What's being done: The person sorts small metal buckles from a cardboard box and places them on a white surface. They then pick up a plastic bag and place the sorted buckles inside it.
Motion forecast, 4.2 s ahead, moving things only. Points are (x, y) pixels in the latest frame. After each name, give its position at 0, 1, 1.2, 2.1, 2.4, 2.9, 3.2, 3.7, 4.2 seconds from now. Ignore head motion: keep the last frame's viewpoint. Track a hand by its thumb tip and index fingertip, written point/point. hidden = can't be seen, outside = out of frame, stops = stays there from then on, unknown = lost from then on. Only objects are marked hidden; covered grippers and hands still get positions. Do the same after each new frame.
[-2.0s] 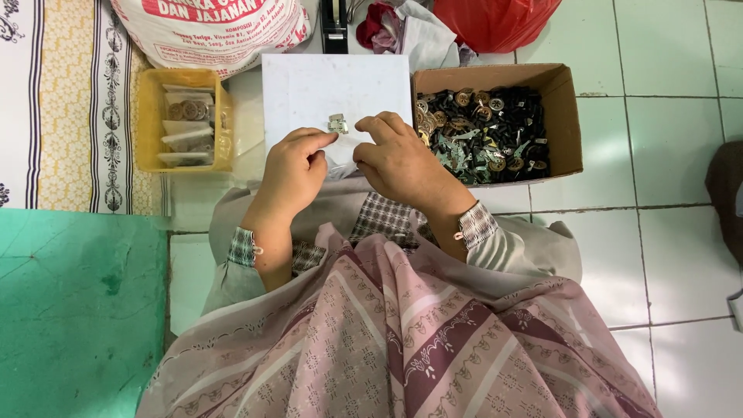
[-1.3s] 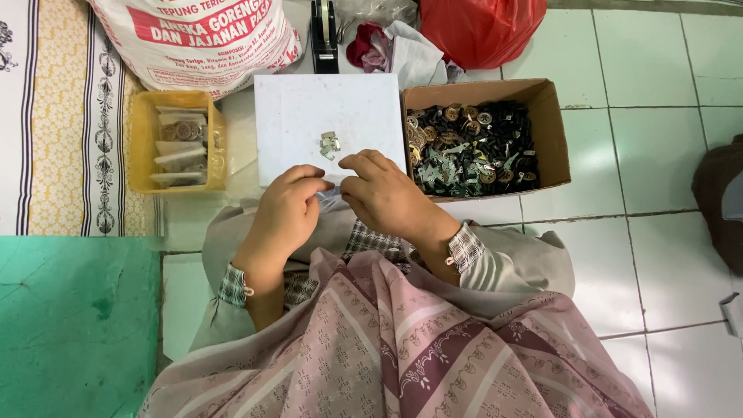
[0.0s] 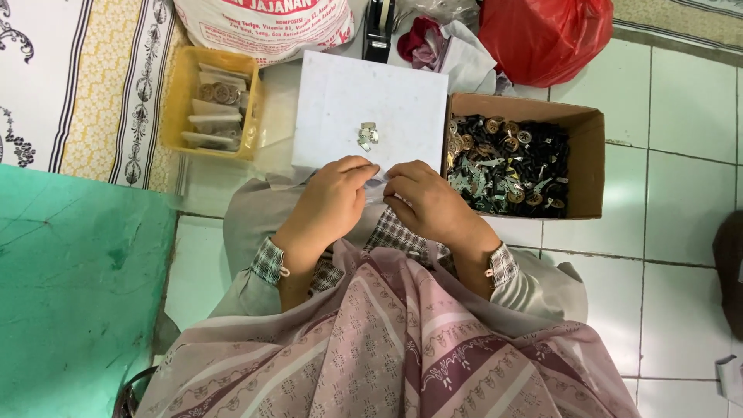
small clear plastic bag: (375, 186) (340, 167) (339, 163) (344, 176) (338, 178) (347, 181) (357, 183) stops
left hand: (358, 180)/(373, 169) (311, 154)/(334, 138) (310, 158)/(332, 141) (317, 171)/(338, 155) (313, 174)/(332, 160) (325, 175)/(342, 164) (330, 175)/(352, 161) (324, 165)/(343, 150) (339, 167)/(353, 155)
right hand: (389, 198)/(388, 196) (387, 136)/(386, 130) (372, 137)/(376, 120) (384, 133)/(382, 130) (377, 136)/(379, 128) (380, 131)/(381, 131) (382, 127)/(381, 128) (391, 132)/(384, 123) (358, 161)/(350, 169)

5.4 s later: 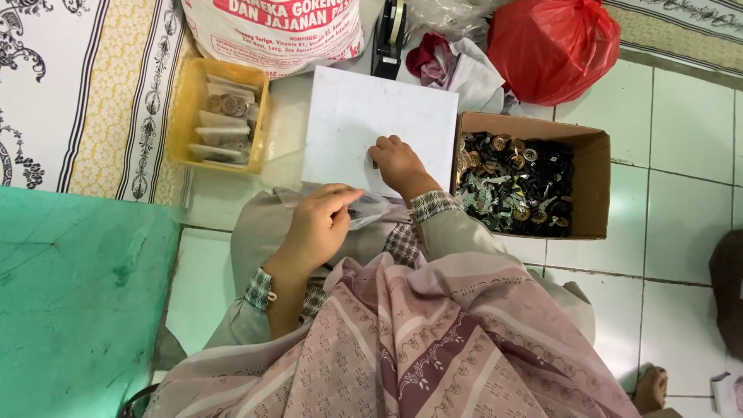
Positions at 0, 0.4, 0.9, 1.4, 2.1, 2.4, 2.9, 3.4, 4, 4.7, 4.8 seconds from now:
small clear plastic bag: (369, 210) (386, 216) (388, 216) (392, 222) (399, 224) (396, 221) (389, 211) (377, 210) (380, 203) (361, 177) (366, 176)
left hand: (343, 205)/(363, 190) (363, 210)/(383, 199) (365, 212)/(385, 200) (368, 217)/(388, 205) (373, 219)/(393, 210) (371, 216)/(391, 205) (365, 204)/(382, 192) (361, 194)/(377, 181) (365, 190)/(381, 177) (334, 173)/(354, 155) (336, 175)/(358, 155)
right hand: (383, 158)/(376, 157) (384, 157)/(379, 155) (390, 143)/(387, 140) (395, 143)/(393, 135) (392, 148)/(391, 140) (395, 148)/(397, 138) (404, 150)/(406, 139) (390, 196)/(383, 194) (392, 193)/(387, 191) (397, 161)/(392, 158) (394, 162)/(390, 156)

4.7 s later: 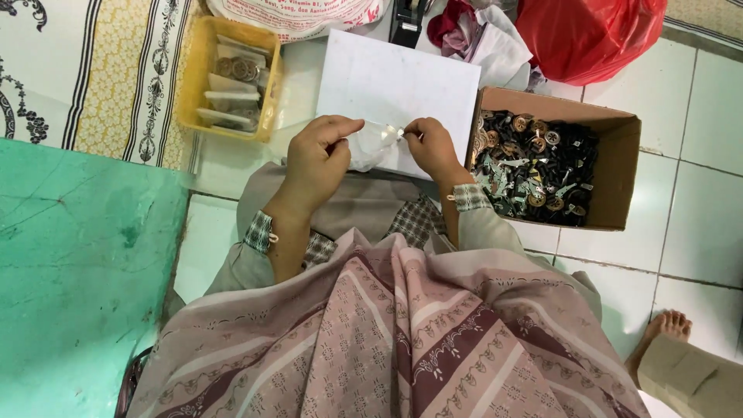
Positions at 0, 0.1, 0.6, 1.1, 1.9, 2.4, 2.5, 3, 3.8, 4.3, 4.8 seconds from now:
small clear plastic bag: (369, 147) (374, 146) (384, 145) (375, 153) (404, 103) (373, 119) (372, 121) (381, 140) (453, 198) (420, 195) (408, 187)
small silver metal buckle: (384, 135) (384, 135) (384, 135) hidden hidden hidden hidden (416, 109) hidden hidden hidden
left hand: (341, 142)/(362, 123) (342, 144)/(367, 123) (347, 139)/(375, 119) (347, 141)/(366, 128) (367, 96)/(397, 72) (344, 113)/(360, 91) (341, 114)/(359, 94) (351, 132)/(374, 115) (427, 180)/(468, 181) (400, 186)/(409, 177) (391, 185)/(398, 171)
right hand: (410, 134)/(405, 131) (406, 135)/(402, 129) (404, 136)/(403, 129) (397, 134)/(395, 126) (416, 125)/(413, 117) (406, 131)/(406, 125) (406, 129)/(406, 124) (419, 115)/(422, 111) (471, 195)/(468, 194) (441, 193)/(437, 184) (431, 185)/(426, 177)

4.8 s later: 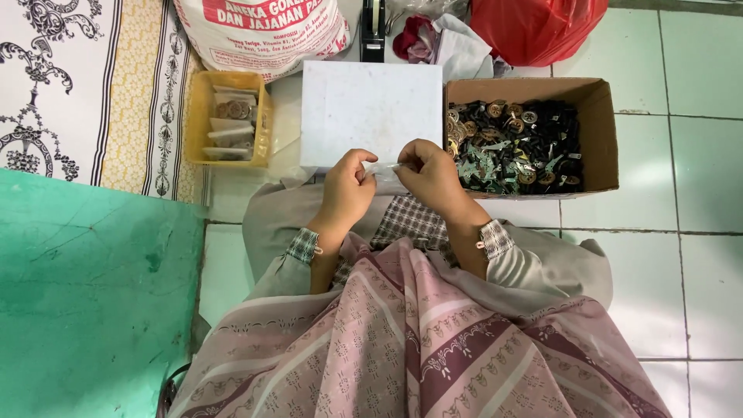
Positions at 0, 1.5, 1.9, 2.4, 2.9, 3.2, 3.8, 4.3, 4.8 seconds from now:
small clear plastic bag: (384, 175) (388, 167) (391, 175) (403, 180) (406, 164) (396, 127) (373, 125) (373, 136) (378, 129)
left hand: (369, 178)/(372, 163) (387, 190)/(373, 192) (383, 177)/(382, 162) (390, 167)/(391, 163) (391, 151)/(389, 150) (380, 94)/(384, 90) (365, 175)/(367, 173) (380, 135)/(388, 119) (380, 126)/(383, 99)
right hand: (404, 170)/(398, 164) (406, 179)/(398, 162) (401, 177)/(404, 173) (427, 177)/(418, 165) (440, 158)/(437, 152) (428, 101)/(420, 69) (403, 176)/(400, 176) (392, 171)/(387, 163) (389, 121)/(384, 108)

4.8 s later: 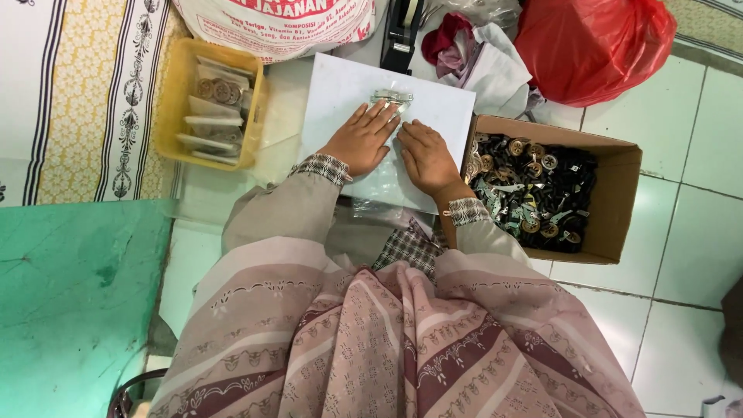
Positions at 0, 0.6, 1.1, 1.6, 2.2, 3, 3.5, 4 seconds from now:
left hand: (389, 149)/(399, 118) (360, 220)/(372, 184) (360, 225)/(368, 203) (373, 189)/(370, 186) (366, 180)/(363, 178) (373, 189)/(372, 187) (365, 181)/(371, 172) (369, 186)/(362, 188)
right hand: (402, 149)/(399, 132) (387, 231)/(383, 191) (394, 205)/(396, 201) (397, 190)/(405, 193) (398, 183)/(408, 184) (393, 198)/(393, 193) (396, 187)/(400, 175) (398, 188)/(404, 178)

